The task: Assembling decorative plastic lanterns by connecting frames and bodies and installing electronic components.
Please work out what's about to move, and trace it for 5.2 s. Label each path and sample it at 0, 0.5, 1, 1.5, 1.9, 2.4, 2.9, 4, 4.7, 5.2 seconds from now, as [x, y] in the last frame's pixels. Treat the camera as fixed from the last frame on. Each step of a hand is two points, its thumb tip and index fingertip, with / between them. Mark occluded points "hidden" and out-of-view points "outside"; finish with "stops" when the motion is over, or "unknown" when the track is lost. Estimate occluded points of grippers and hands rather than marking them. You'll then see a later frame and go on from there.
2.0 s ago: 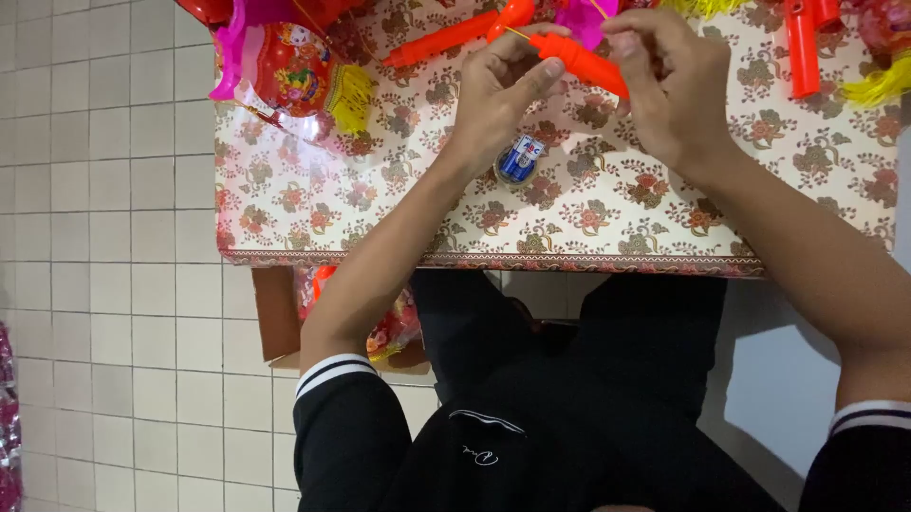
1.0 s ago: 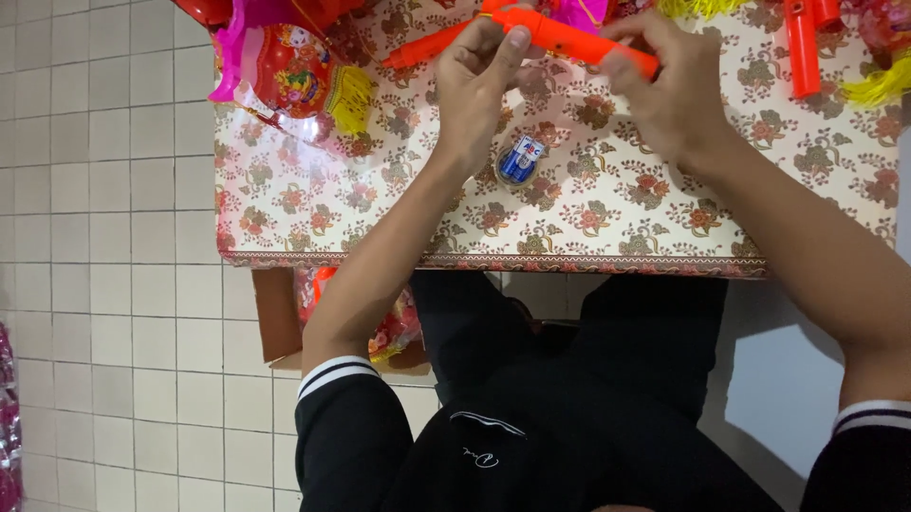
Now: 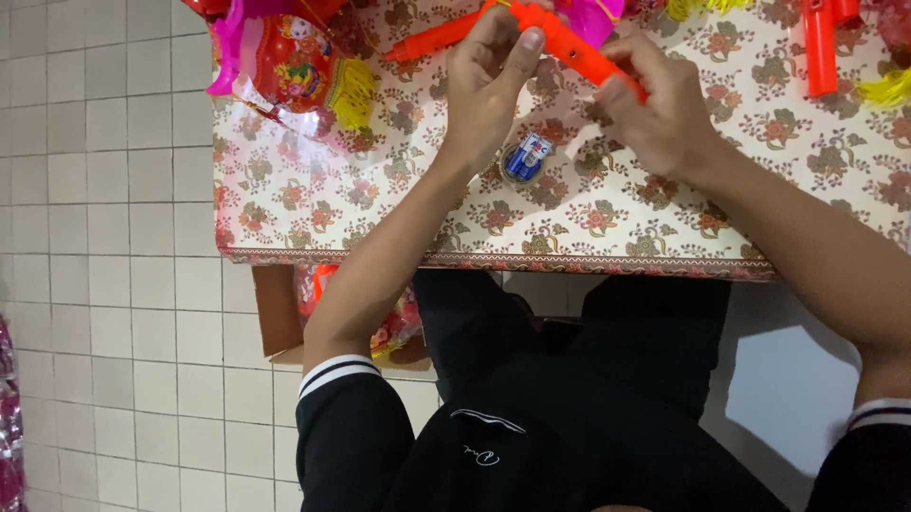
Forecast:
orange plastic lantern handle tube: [587, 60] [587, 72] [510, 127] [488, 47] [512, 55] [482, 41] [477, 46] [467, 42] [495, 67] [441, 36]
red lantern with pink roof and yellow fringe: [602, 14] [602, 14] [605, 28] [653, 8] [622, 45] [574, 20] [567, 34] [558, 24] [585, 39] [512, 9]
small orange handle cap: [528, 16] [535, 28] [550, 52] [490, 25] [506, 52] [471, 23] [465, 29] [454, 19] [483, 52] [425, 19]
left hand: [536, 34]/[546, 29] [541, 47]/[558, 24] [536, 59]/[577, 46] [518, 46]/[521, 19] [579, 108]/[533, 19] [560, 73]/outside [544, 83]/outside [511, 62]/[493, 16] [574, 94]/[527, 16] [486, 42]/outside
right hand: [608, 77]/[590, 79] [617, 74]/[598, 115] [588, 35]/[603, 12] outside [669, 15]/[656, 37] outside/[699, 5] outside/[691, 41] [624, 69]/[612, 88] [584, 117]/[633, 89] [596, 95]/[604, 102]

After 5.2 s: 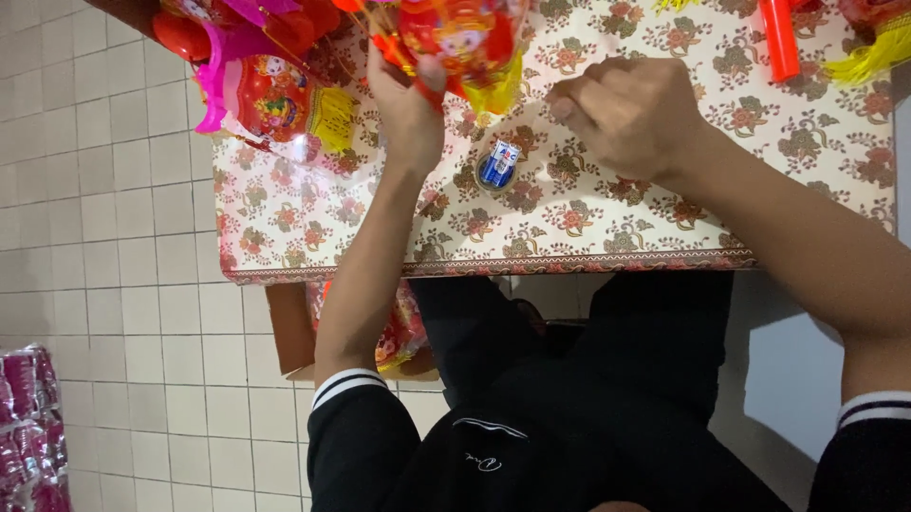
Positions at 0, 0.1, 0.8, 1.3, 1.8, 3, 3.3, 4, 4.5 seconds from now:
orange plastic lantern handle tube: [404, 61] [400, 59] [453, 131] [486, 176] hidden [456, 89] [444, 80] [488, 94] [470, 131]
red lantern with pink roof and yellow fringe: [458, 31] [453, 31] [494, 80] [457, 100] [495, 111] [475, 47] [480, 44] [490, 36] [485, 41]
small orange handle cap: [387, 47] [383, 39] hidden hidden hidden [400, 53] [400, 61] [429, 69] [420, 70]
left hand: [443, 63]/[411, 8] [421, 64]/[410, 4] [429, 107]/[452, 32] [406, 104]/[432, 92] [433, 126]/[456, 109] [426, 79]/[414, 33] [467, 80]/[443, 41] [469, 63]/[473, 70] [466, 65]/[448, 81]
right hand: [554, 102]/[568, 107] [563, 98]/[569, 102] [574, 83]/[571, 56] [558, 103]/[572, 113] [622, 44]/[613, 52] [549, 113]/[556, 104] [549, 110]/[557, 88] [550, 101]/[549, 86] [544, 127]/[547, 142]

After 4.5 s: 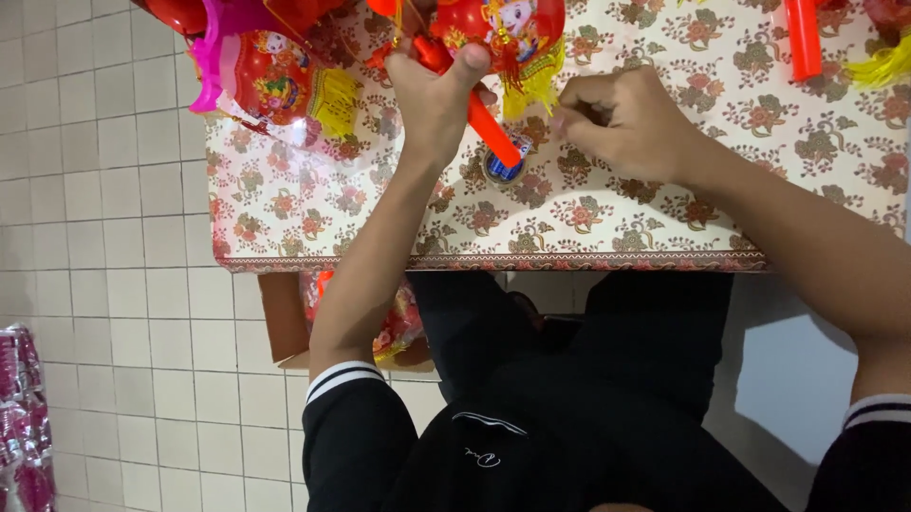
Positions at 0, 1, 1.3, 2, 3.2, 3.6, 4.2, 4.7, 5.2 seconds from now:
orange plastic lantern handle tube: [481, 121] [486, 123] [491, 126] [486, 135] [475, 118] [505, 139] [498, 138] [479, 130] [504, 143]
red lantern with pink roof and yellow fringe: [501, 26] [497, 24] [513, 29] [518, 41] [471, 26] [542, 52] [522, 43] [479, 28] [563, 41]
small orange handle cap: [431, 54] [433, 59] [444, 59] [444, 65] [409, 50] [457, 82] [450, 75] [415, 63] [476, 66]
left hand: [482, 50]/[459, 66] [474, 51]/[452, 68] [493, 65]/[490, 56] [480, 85]/[481, 31] [441, 55]/[438, 18] [535, 101]/[480, 24] [519, 93]/[472, 36] [454, 72]/[429, 24] [485, 75]/[486, 10]
right hand: [556, 119]/[559, 134] [557, 139]/[561, 144] [583, 72]/[560, 83] [594, 79]/[544, 103] [559, 102]/[571, 130] [547, 119]/[567, 145] [532, 139]/[580, 132] [567, 101]/[583, 117] [568, 106]/outside

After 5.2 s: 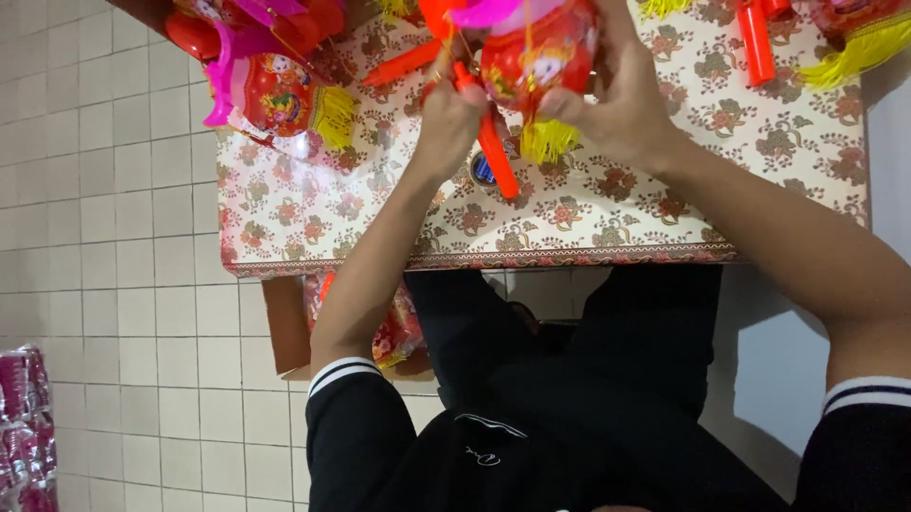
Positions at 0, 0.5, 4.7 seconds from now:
orange plastic lantern handle tube: [492, 148] [459, 106] [481, 90]
red lantern with pink roof and yellow fringe: [538, 51] [645, 7] [522, 35]
small orange handle cap: [464, 78] [466, 34] [501, 85]
left hand: [473, 85]/[472, 28] [477, 70]/[490, 18] [449, 100]/[464, 98]
right hand: [541, 106]/outside outside outside

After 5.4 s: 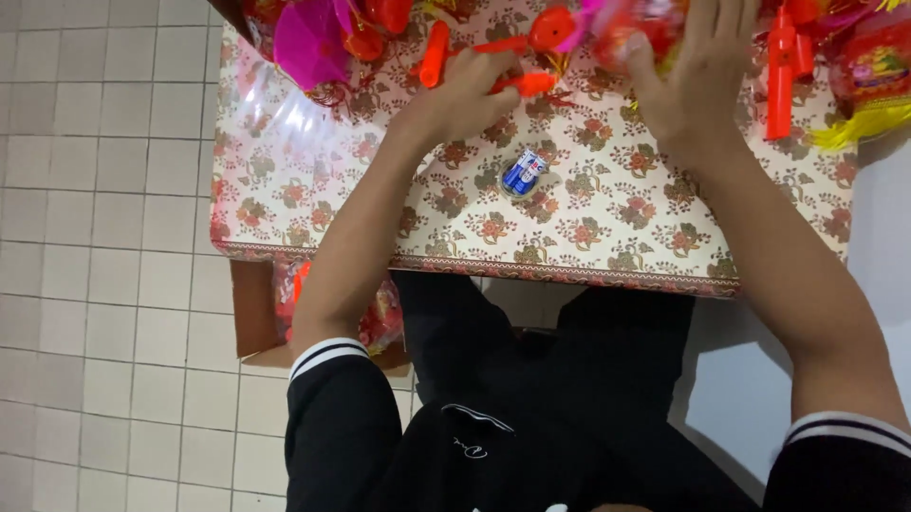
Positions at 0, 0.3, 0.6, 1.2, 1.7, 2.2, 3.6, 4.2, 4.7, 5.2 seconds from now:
orange plastic lantern handle tube: [507, 85] [519, 97] [532, 96] [544, 101] [539, 90] [540, 95] [541, 99] [550, 89] [539, 53] [536, 67]
red lantern with pink roof and yellow fringe: [636, 31] [679, 50] stops
small orange handle cap: [538, 82] [555, 93] [576, 93] [582, 98] [590, 92] [589, 95] [586, 97] [593, 93] [566, 123] [549, 117]
left hand: [507, 95]/[520, 102] [520, 99]/[504, 116] [551, 108]/[564, 76] [554, 91]/[517, 115] [568, 92]/[540, 86] [572, 106]/[550, 83] [577, 129]/[568, 75] [561, 95]/[558, 81] [561, 77]/[552, 38] [565, 89]/[560, 53]
right hand: [637, 27]/outside [600, 73]/[609, 55] [569, 97]/[574, 71] [577, 92]/[586, 81] [575, 92]/[594, 81] [588, 85]/[604, 90] [586, 87]/[596, 92] [593, 80]/[609, 92] [566, 122]/[552, 103] [530, 169]/[547, 148]

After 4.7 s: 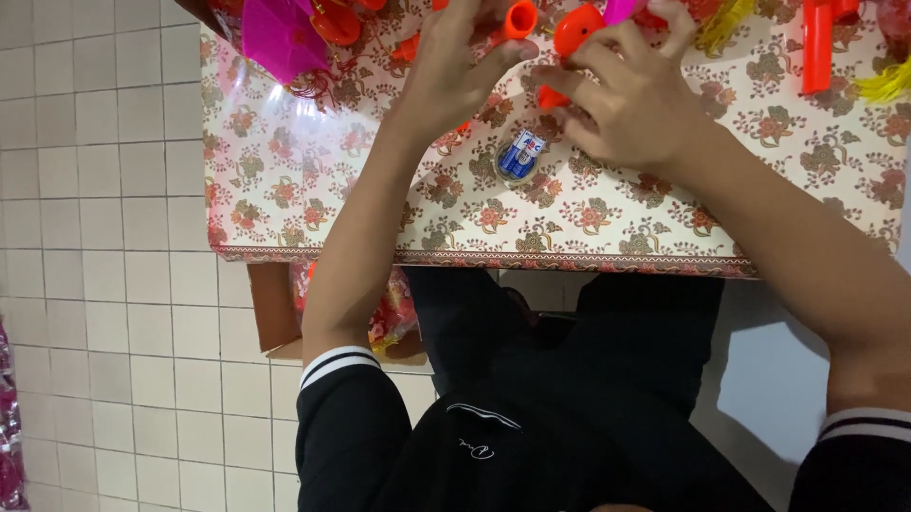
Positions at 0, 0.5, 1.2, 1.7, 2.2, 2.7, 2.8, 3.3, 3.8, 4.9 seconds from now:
orange plastic lantern handle tube: [512, 20] [512, 37] [521, 48] [523, 52] [525, 58] [523, 55] [523, 53] [531, 68] [512, 51] [534, 73]
small orange handle cap: [552, 97] [532, 93] [532, 93] [532, 93] [532, 93] [532, 93] [532, 93] [529, 91] [526, 90] [561, 72]
blue and white AA battery: [515, 152] [514, 153] [580, 57] [571, 64] [576, 57] [565, 57] [560, 55] hidden hidden hidden
blue and white AA battery: [527, 158] [524, 161] [572, 77] [564, 80] [578, 78] [586, 66] [585, 65] [570, 70] [550, 47] hidden
left hand: [540, 45]/[525, 1] [547, 58]/[536, 17] [547, 64]/[540, 29] [551, 64]/[544, 32] [549, 72]/[547, 39] [549, 72]/[554, 28] [549, 72]/[547, 29] [556, 90]/[556, 57] [528, 50]/[530, 47] [539, 67]/[546, 80]
right hand: [556, 94]/[539, 75] [521, 150]/[539, 125] [579, 73]/[606, 49] [578, 85]/[597, 56] [584, 66]/[602, 37] [573, 68]/[587, 41] [580, 66]/[596, 38] [565, 82]/[579, 72] [525, 110]/[542, 66] [560, 62]/[563, 58]

